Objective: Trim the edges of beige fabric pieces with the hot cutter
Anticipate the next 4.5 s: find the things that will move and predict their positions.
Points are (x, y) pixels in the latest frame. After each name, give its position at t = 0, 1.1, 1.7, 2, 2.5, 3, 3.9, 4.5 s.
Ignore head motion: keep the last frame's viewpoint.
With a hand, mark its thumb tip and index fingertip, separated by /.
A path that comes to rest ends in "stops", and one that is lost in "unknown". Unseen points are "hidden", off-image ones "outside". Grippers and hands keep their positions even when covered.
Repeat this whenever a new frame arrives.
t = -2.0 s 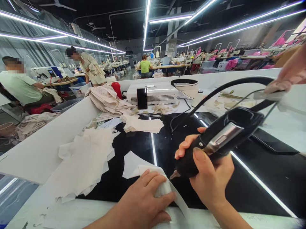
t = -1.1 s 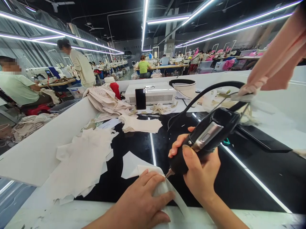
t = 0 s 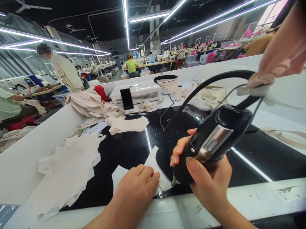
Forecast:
black handheld hot cutter: (213, 142) (218, 143) (212, 138) (211, 138) (209, 138) (203, 134) (213, 137) (212, 137)
beige fabric piece: (142, 175) (143, 176) (144, 178) (144, 177) (144, 177) (145, 178) (150, 188) (150, 189)
left hand: (150, 177)/(156, 182) (163, 188)/(172, 187) (162, 190)/(175, 189) (163, 190)/(175, 190) (163, 190)/(176, 190) (165, 193)/(176, 189) (162, 192)/(164, 179) (162, 192)/(169, 184)
right hand: (186, 154)/(190, 141) (189, 155)/(193, 136) (185, 147)/(190, 132) (183, 147)/(190, 131) (182, 144)/(189, 132) (177, 142)/(183, 130) (182, 151)/(188, 134) (184, 147)/(190, 132)

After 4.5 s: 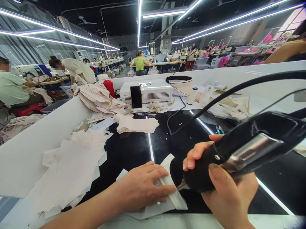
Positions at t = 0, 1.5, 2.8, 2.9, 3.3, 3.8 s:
black handheld hot cutter: (246, 149) (218, 145) (207, 140) (207, 139) (201, 136) (200, 134)
beige fabric piece: (154, 192) (151, 198) stops
left hand: (167, 197)/(175, 190) (168, 183)/(171, 181) (163, 198)/(169, 186) stops
right hand: (209, 157)/(212, 140) (196, 151)/(202, 136) (185, 143)/(195, 136) (183, 143)/(193, 136) (179, 139)/(187, 137) (178, 136)/(189, 131)

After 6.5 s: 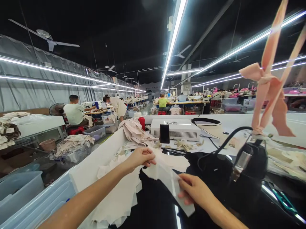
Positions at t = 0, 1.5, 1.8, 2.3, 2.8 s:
beige fabric piece: (166, 176) (171, 161) stops
beige fabric piece: (115, 194) (115, 194) (115, 194) (115, 194) (120, 189)
left hand: (160, 154)/(154, 156) (165, 161)/(164, 154) (160, 157)/(158, 152) (126, 163)/(123, 160) (129, 170)/(126, 168)
right hand: (176, 180)/(172, 181) (185, 171)/(174, 164) (185, 177)/(171, 166) (179, 193)/(165, 189) (177, 199)/(164, 196)

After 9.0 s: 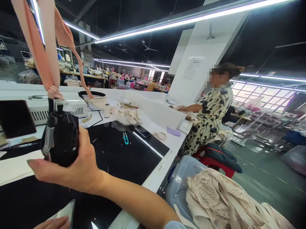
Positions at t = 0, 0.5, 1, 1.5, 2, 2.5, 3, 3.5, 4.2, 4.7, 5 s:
black handheld hot cutter: (77, 140) (82, 139) (88, 144) (87, 146) (85, 148) (85, 147) (86, 147) (87, 146) (85, 148) (82, 151) (82, 151)

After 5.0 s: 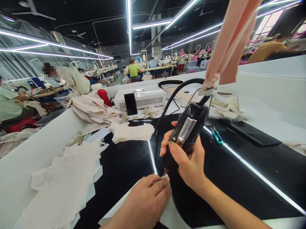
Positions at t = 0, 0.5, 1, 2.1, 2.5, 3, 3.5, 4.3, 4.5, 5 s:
black handheld hot cutter: (186, 134) (212, 135) (223, 143) (229, 148) (230, 149) (238, 154) (226, 152) (218, 142) (220, 144) (225, 150)
beige fabric piece: (147, 209) (150, 184) (138, 191) (137, 192) (137, 191) (144, 184) (146, 185) (145, 185) stops
left hand: (164, 192)/(171, 187) (151, 173)/(155, 168) (182, 214)/(176, 194) (180, 212)/(174, 192) (174, 204)/(173, 192) (168, 193)/(170, 193) (169, 192)/(172, 193) (168, 192)/(172, 194) (168, 191)/(171, 192) (165, 190)/(171, 193)
right hand: (165, 139)/(175, 133) (187, 142)/(191, 126) (197, 157)/(199, 133) (201, 160)/(202, 138) (200, 161)/(202, 138) (205, 159)/(207, 142) (202, 156)/(207, 135) (189, 149)/(195, 134) (193, 149)/(199, 134) (194, 159)/(197, 139)

